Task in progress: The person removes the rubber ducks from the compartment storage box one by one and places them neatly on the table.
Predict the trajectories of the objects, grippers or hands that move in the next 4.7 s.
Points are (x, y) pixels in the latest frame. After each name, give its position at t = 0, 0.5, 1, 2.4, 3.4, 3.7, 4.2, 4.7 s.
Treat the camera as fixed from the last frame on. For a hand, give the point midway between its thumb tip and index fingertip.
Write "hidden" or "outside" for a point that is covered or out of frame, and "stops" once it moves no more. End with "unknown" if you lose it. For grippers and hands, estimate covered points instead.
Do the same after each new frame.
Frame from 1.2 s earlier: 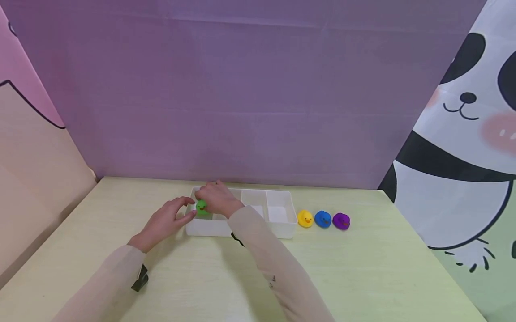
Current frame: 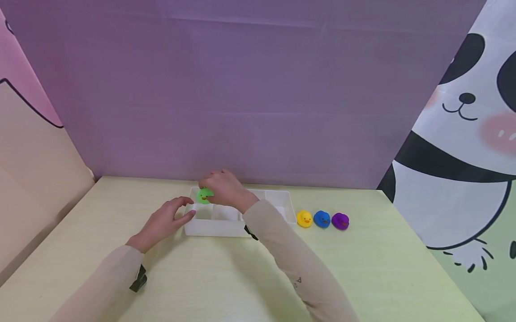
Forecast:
green rubber duck: (205, 196) (217, 197) (235, 196) (291, 195) (324, 207) (335, 209) (354, 211) (361, 220)
right hand: (217, 195) (229, 196) (245, 195) (299, 194) (332, 205) (343, 207) (362, 209) (369, 218)

